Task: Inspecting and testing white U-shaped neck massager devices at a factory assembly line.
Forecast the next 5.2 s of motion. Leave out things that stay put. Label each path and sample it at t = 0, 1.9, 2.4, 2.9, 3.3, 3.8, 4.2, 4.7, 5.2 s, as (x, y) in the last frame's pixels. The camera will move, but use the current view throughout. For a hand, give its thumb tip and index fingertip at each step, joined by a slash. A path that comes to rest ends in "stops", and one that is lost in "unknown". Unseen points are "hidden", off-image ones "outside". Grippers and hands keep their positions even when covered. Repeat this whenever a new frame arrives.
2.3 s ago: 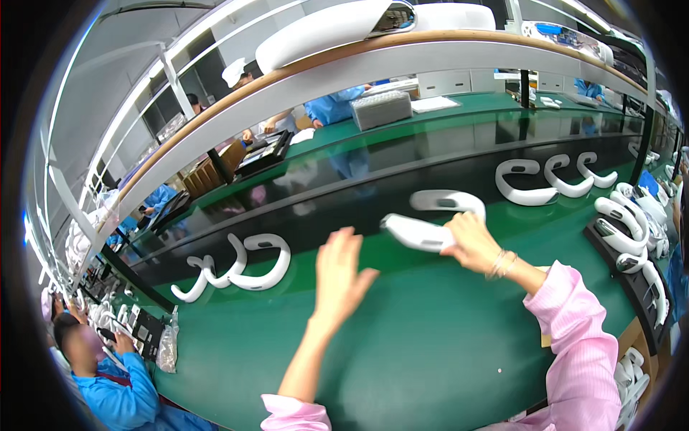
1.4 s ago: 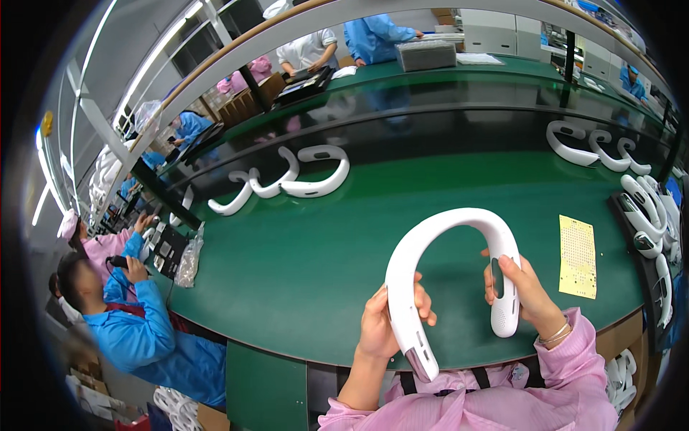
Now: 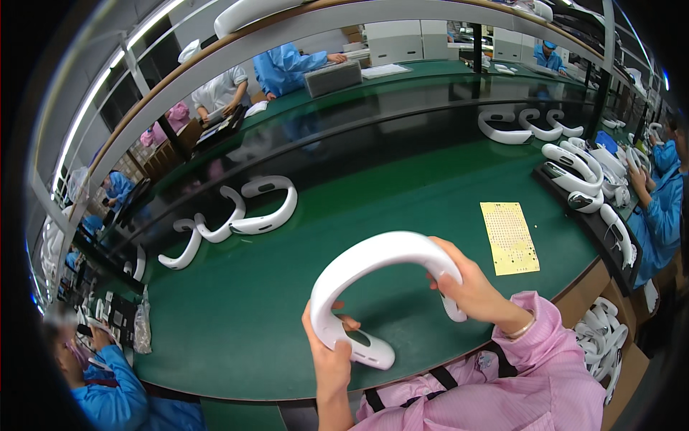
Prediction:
white U-shaped neck massager: (382, 248) (397, 318) (407, 150) stops
white U-shaped neck massager: (279, 214) (279, 214) (351, 184) (367, 146) (346, 215) (355, 261) (376, 276) (397, 261) (374, 296)
left hand: (344, 325)/(321, 300) (303, 283)/(344, 286) (343, 204)/(333, 184) (295, 200)/(332, 199) (295, 301)/(320, 284) (327, 313)/(353, 288) (358, 311)/(370, 293) (358, 341)/(374, 310) (352, 299)/(366, 287)
right hand: (436, 273)/(425, 243) (437, 229)/(425, 238) (435, 159)/(428, 169) (423, 216)/(420, 194) (428, 267)/(413, 261) (421, 275)/(404, 280) (415, 284)/(396, 295) (438, 278)/(423, 271) (432, 335)/(410, 278)

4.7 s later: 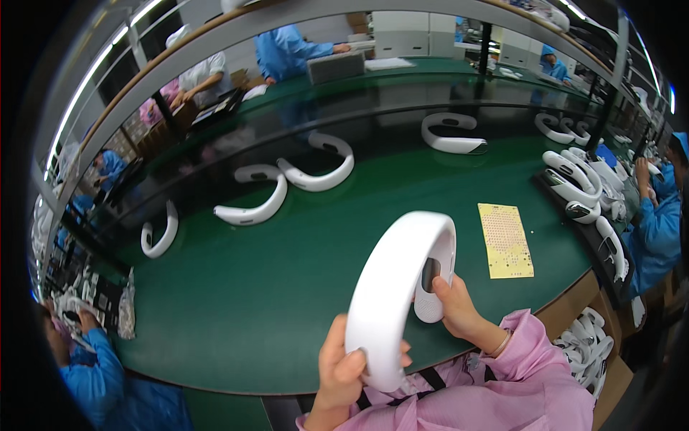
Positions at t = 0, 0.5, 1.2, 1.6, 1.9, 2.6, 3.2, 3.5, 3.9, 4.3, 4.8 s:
white U-shaped neck massager: (398, 259) (373, 294) (418, 226) (412, 271) (403, 322) (433, 167) (468, 138) stops
white U-shaped neck massager: (325, 178) (325, 178) (325, 178) (325, 178) (325, 178) (325, 178) (458, 102) (473, 46) (189, 292) (190, 306) (259, 306)
left hand: (356, 344)/(371, 309) (343, 295)/(358, 283) (313, 322)/(353, 283) (356, 348)/(325, 296) (286, 288)/(329, 284) (371, 225)/(365, 212) (432, 166)/(426, 150) (349, 230)/(389, 231) (269, 317)/(307, 312) (267, 312)/(303, 302) (323, 315)/(347, 297)
right hand: (435, 277)/(418, 269) (433, 338)/(413, 278) (432, 253)/(441, 215) (444, 256)/(445, 223) (458, 217)/(434, 239) (468, 147)/(465, 151) (478, 195)/(479, 173) (461, 226)/(449, 216) (414, 284)/(404, 273) (403, 283)/(394, 282) (391, 282)/(379, 292)

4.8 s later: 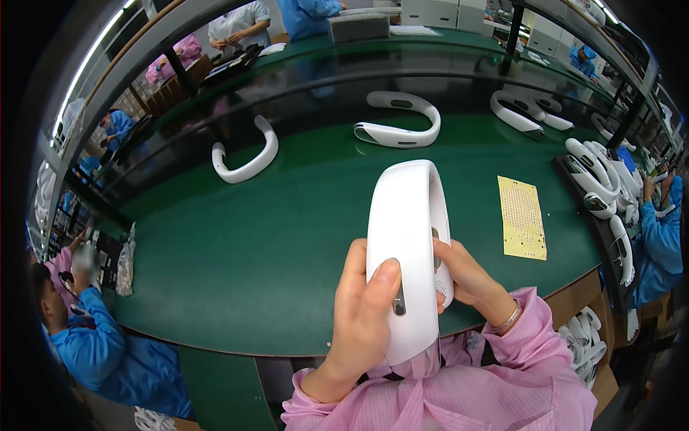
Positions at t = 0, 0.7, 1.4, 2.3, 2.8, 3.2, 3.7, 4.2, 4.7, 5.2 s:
white U-shaped neck massager: (405, 221) (490, 160) (431, 237) (466, 280) (411, 189) (435, 96) stops
white U-shaped neck massager: (416, 133) (416, 133) (416, 133) (416, 133) (416, 133) (498, 119) (492, 139) (361, 263) (337, 209) (394, 202)
left hand: (385, 259)/(400, 245) (345, 288)/(335, 245) (379, 250)/(392, 235) (280, 248)/(340, 240) (324, 209)/(349, 203) (362, 237)/(368, 228) (416, 246)/(399, 207) (330, 294)/(302, 270) (276, 260)/(313, 220) (318, 273)/(349, 237)
right hand: (428, 238)/(411, 248) (464, 239)/(461, 215) (433, 276)/(414, 214) (491, 188)/(448, 209) (438, 156)/(438, 163) (464, 128)/(474, 114) (532, 112)/(505, 104) (445, 241)/(405, 213) (480, 253)/(475, 221) (459, 261)/(439, 245)

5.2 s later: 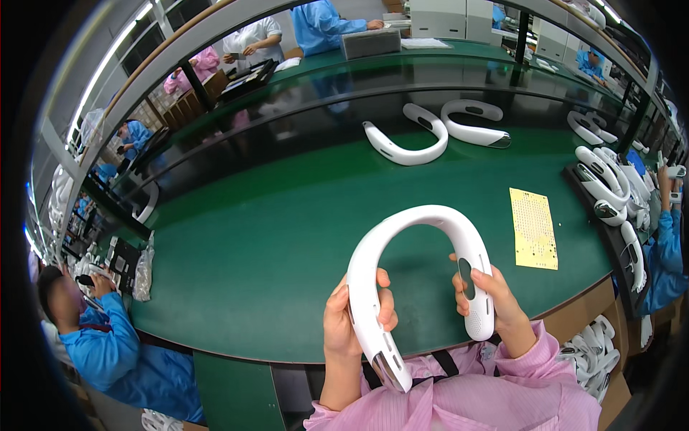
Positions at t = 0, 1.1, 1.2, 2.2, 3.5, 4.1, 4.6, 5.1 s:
white U-shaped neck massager: (415, 218) (434, 243) (433, 242) (405, 263) (390, 307) (379, 130) (402, 120) (402, 120)
white U-shaped neck massager: (415, 154) (415, 154) (415, 154) (415, 154) (415, 154) (415, 154) (507, 103) (378, 206)
left hand: (344, 284)/(372, 250) (418, 281)/(428, 268) (418, 283)/(428, 269) (364, 265)/(371, 251) (290, 243)/(337, 251) (333, 243)/(343, 233) (383, 253)/(376, 234) (340, 297)/(343, 257)
right hand: (475, 272)/(456, 257) (442, 253)/(425, 259) (441, 253)/(425, 259) (447, 298)/(429, 237) (468, 191)/(439, 212) (418, 139)/(415, 147) (485, 147)/(489, 134) (445, 250)/(470, 178)

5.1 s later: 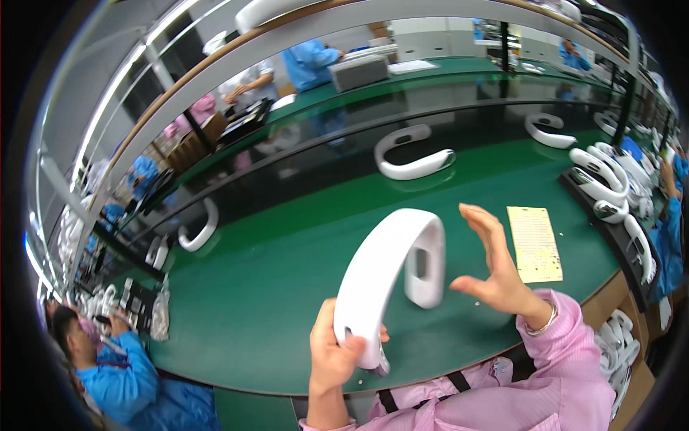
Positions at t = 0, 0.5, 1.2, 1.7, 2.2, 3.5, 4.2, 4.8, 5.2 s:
white U-shaped neck massager: (388, 248) (405, 241) (424, 279) (426, 286) (436, 256) (437, 278) (403, 336) (330, 295) (310, 274)
left hand: (361, 338)/(360, 300) (332, 313)/(363, 298) (415, 317)/(417, 301) (419, 316)/(421, 300) (387, 327)/(344, 295) (367, 356)/(359, 303) (315, 285)/(354, 288) (332, 286)/(325, 275) (337, 286)/(336, 274)
right hand: (452, 283)/(470, 213) (494, 270)/(462, 265) (445, 271)/(429, 289) (444, 273)/(428, 293) (487, 285)/(475, 250) (472, 275)/(478, 232) (464, 230)/(439, 250) (416, 279)/(399, 266) (437, 336)/(413, 322)

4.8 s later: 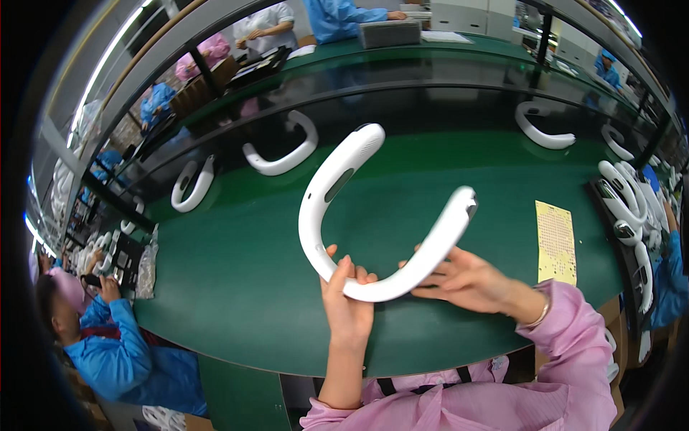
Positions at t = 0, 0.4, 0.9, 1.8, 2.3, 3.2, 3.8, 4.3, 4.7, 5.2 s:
white U-shaped neck massager: (350, 282) (319, 255) (331, 164) (425, 170) stops
white U-shaped neck massager: (289, 161) (289, 161) (289, 161) (394, 173) (365, 274) (392, 294) (366, 313) (356, 319) (346, 310) (314, 308)
left hand: (343, 261)/(334, 246) (348, 262)/(347, 247) (329, 189)/(339, 186) (305, 240)/(361, 253) (315, 354)/(364, 295) (376, 326)/(409, 268) (348, 362)/(399, 325) (332, 376)/(378, 322) (318, 309)/(302, 286) (315, 302)/(316, 275)
right hand: (443, 267)/(423, 247) (453, 332)/(429, 312) (440, 223)/(418, 206) (464, 243)/(477, 193) (451, 299)/(436, 285) (437, 285)/(418, 281) (410, 298)/(397, 294) (401, 297)/(393, 288) (422, 302)/(446, 270) (360, 409)/(360, 330)

